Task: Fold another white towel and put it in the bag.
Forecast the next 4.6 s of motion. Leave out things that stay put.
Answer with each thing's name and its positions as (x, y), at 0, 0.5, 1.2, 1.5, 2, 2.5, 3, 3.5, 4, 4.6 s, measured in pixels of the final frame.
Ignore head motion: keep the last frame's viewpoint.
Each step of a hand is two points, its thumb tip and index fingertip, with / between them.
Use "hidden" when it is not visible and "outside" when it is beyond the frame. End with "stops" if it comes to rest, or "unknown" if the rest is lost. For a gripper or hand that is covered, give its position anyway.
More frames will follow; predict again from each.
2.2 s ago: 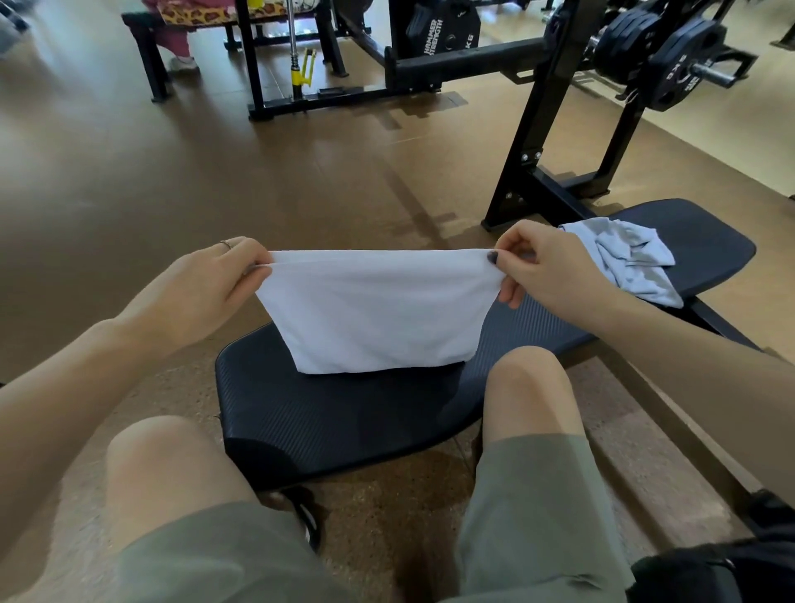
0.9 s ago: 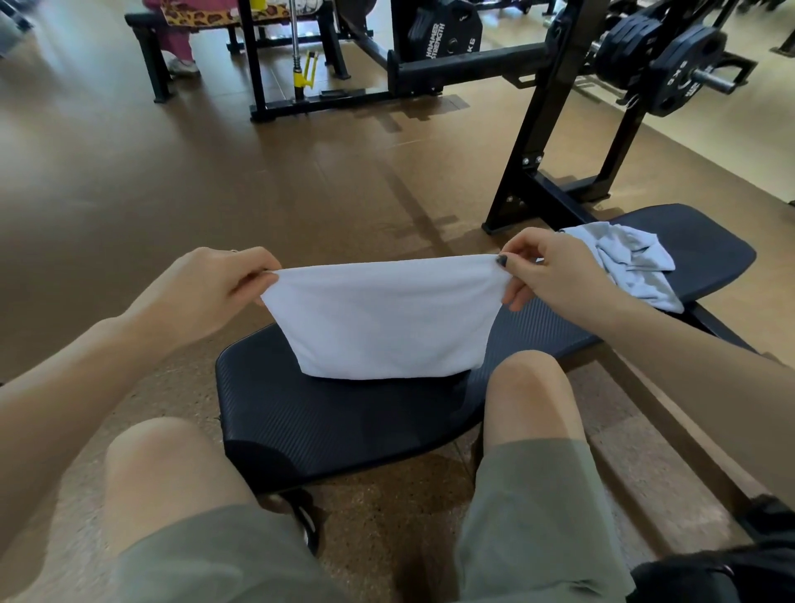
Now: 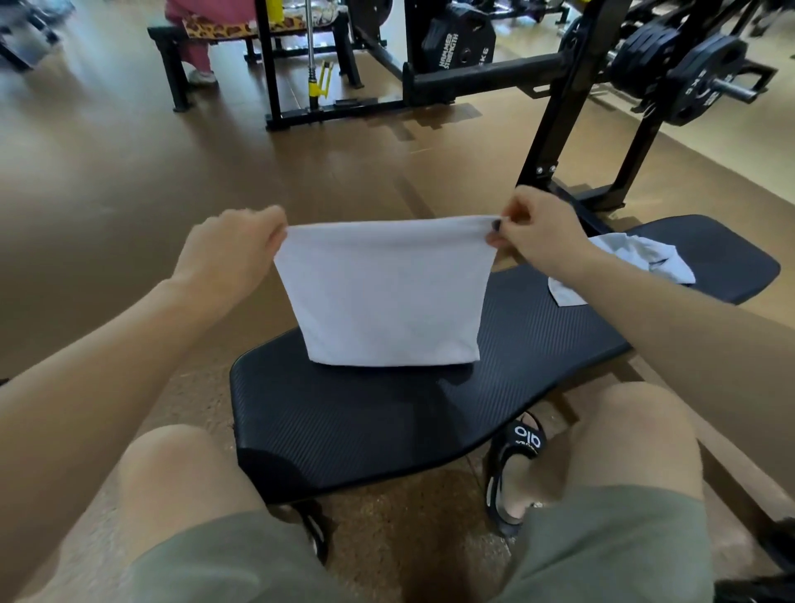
white towel: (389, 293) (398, 329) (392, 377) stops
left hand: (277, 224)/(269, 237) (301, 386)/(306, 387) (317, 461)/(320, 458) (363, 405)/(352, 391) (359, 354)/(344, 325) stops
right hand: (505, 221)/(509, 225) (509, 351)/(509, 355) (503, 423)/(497, 423) (467, 393)/(450, 377) (437, 340)/(450, 316) (442, 297)/(448, 283) (446, 302)/(445, 294) (447, 294)/(448, 291) (452, 293)/(444, 290) (454, 297)/(450, 291)

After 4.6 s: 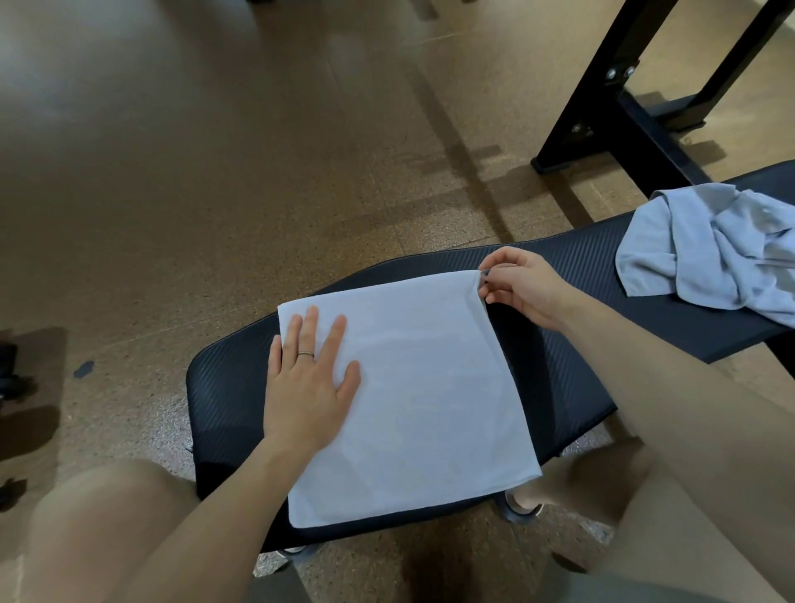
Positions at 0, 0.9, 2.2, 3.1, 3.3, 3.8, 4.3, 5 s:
left hand: (351, 359)/(335, 316) (350, 359)/(334, 316) (467, 442)/(447, 420) (524, 475)/(510, 463) (518, 475)/(508, 466) (493, 488)/(498, 486) stops
right hand: (486, 280)/(480, 273) (475, 271)/(483, 264) (537, 433)/(544, 418) (530, 460)/(526, 466) (535, 463)/(529, 470) (530, 464)/(531, 472) (531, 471)/(527, 479) (531, 474)/(540, 468)

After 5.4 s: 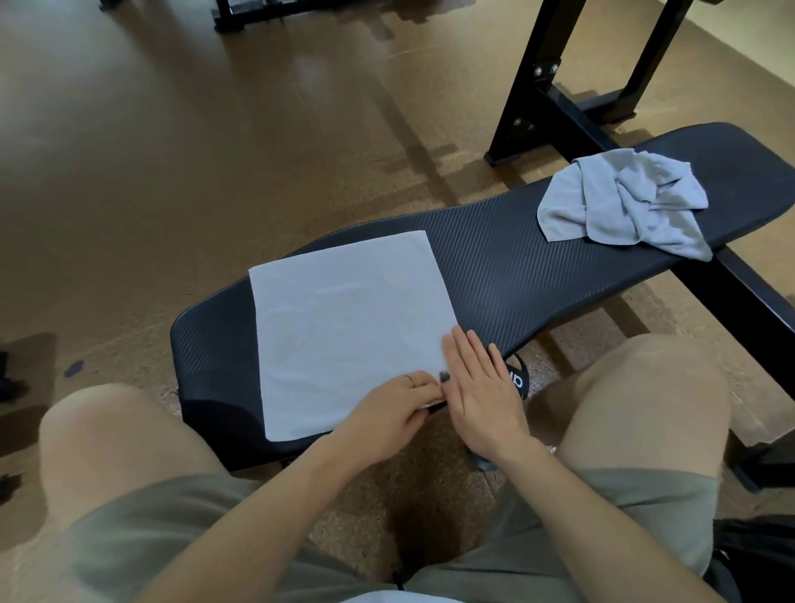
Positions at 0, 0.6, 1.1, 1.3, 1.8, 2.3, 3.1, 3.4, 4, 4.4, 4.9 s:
white towel: (353, 332) (353, 332) (353, 332) (353, 332) (356, 331) (318, 342) (301, 350) (294, 349) (287, 348) (290, 349) (297, 349)
left hand: (422, 409)/(448, 394) (354, 292)/(331, 259) (357, 298)/(340, 265) (456, 363)/(434, 336) (448, 403)/(452, 387) (305, 410)/(301, 439) (265, 432)/(269, 447) (263, 437)/(254, 457) (254, 435)/(244, 448) (258, 443)/(257, 454) (261, 437)/(268, 433)
right hand: (446, 372)/(450, 335) (369, 272)/(377, 236) (405, 253)/(411, 226) (418, 234)/(417, 226) (419, 231)/(423, 226) (324, 220)/(322, 226) (261, 254)/(274, 260) (262, 246)/(272, 252) (274, 263)/(250, 280) (262, 259)/(259, 267) (262, 261)/(253, 266)

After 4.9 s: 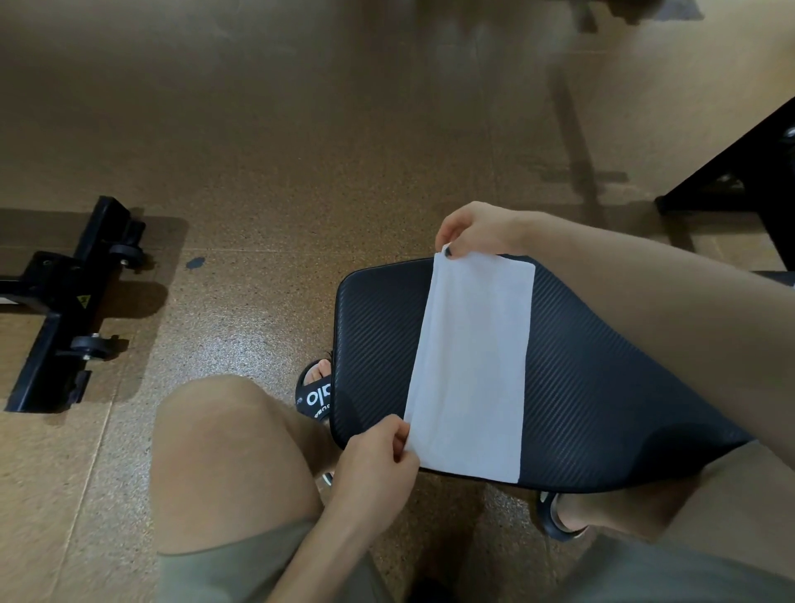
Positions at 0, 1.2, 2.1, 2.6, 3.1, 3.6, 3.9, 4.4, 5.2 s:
white towel: (473, 367) (470, 368) (469, 362) (469, 362) (473, 366) (472, 360) (470, 358) (474, 357) (488, 360)
left hand: (411, 444)/(421, 445) (405, 439)/(400, 443) (417, 333)/(415, 343) (420, 325)/(414, 335) (406, 371)/(416, 360) (439, 481)/(432, 438) (419, 465)/(419, 428) (433, 421)/(439, 407) (451, 437)/(436, 433)
right hand: (454, 252)/(441, 253) (447, 253)/(440, 254) (476, 365)/(492, 322) (455, 386)/(468, 340) (470, 481)/(470, 410) (485, 455)/(479, 422) (490, 480)/(480, 420) (499, 462)/(483, 419) (532, 430)/(519, 419)

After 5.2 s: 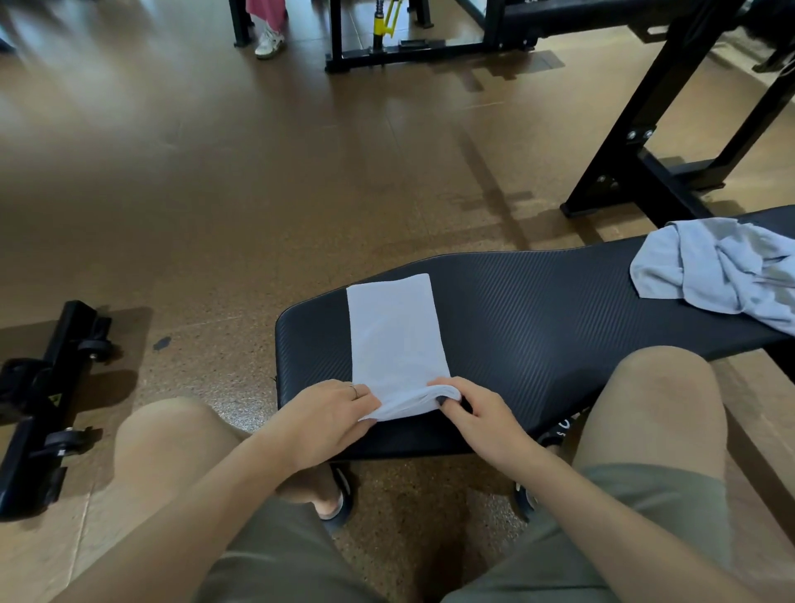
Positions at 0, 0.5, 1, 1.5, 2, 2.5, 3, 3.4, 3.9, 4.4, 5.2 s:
white towel: (396, 348) (401, 347) (399, 346) (398, 346) (399, 341) (393, 330) (393, 326) (392, 324) (392, 321) (402, 374) (411, 387)
left hand: (373, 415)/(365, 418) (375, 366)/(353, 399) (367, 372)/(357, 385) (362, 404)/(382, 386) (374, 405)/(379, 379) (355, 340)/(357, 349) (353, 353)/(354, 328) (382, 370)/(379, 343) (354, 367)/(368, 335) (367, 376)/(375, 375) (420, 431)/(420, 381)
right hand: (440, 395)/(426, 388) (449, 361)/(457, 391) (446, 359)/(455, 374) (442, 366)/(447, 367) (448, 388)/(438, 367) (431, 318)/(439, 325) (431, 317)/(440, 321) (421, 343)/(422, 335) (435, 342)/(426, 336) (428, 341)/(426, 342) (447, 365)/(448, 356)

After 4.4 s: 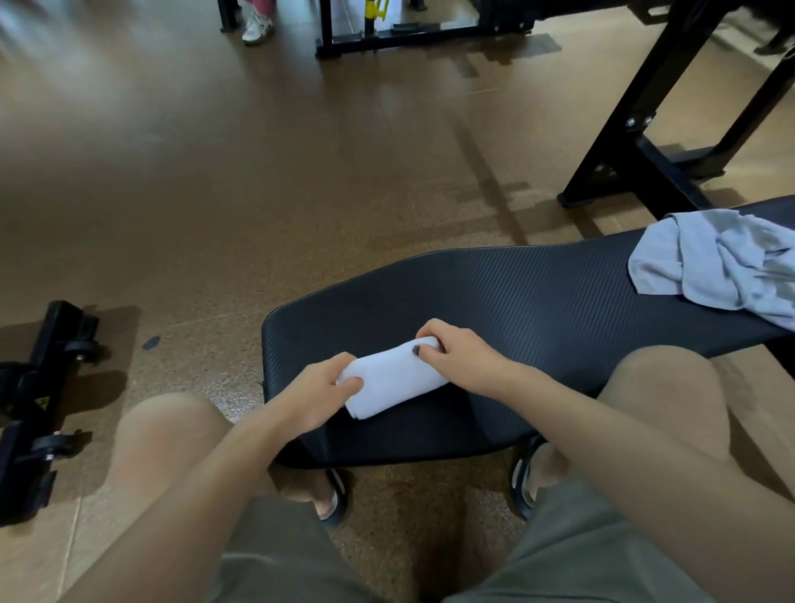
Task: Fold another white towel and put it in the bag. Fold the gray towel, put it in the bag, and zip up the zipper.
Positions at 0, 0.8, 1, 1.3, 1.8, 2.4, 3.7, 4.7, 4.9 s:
white towel: (393, 377) (402, 390) (414, 392) (421, 427) outside outside hidden hidden hidden
left hand: (356, 380)/(364, 379) (411, 436)/(411, 384) (418, 423)/(414, 381) (417, 449)/(430, 404) (772, 514)/(777, 468) outside outside (621, 317)/(617, 300) (636, 311)/(640, 273)
right hand: (419, 344)/(417, 344) (438, 368)/(440, 358) (419, 418)/(428, 365) (446, 448)/(438, 403) outside outside outside (671, 319)/(684, 298) (686, 280)/(684, 277)

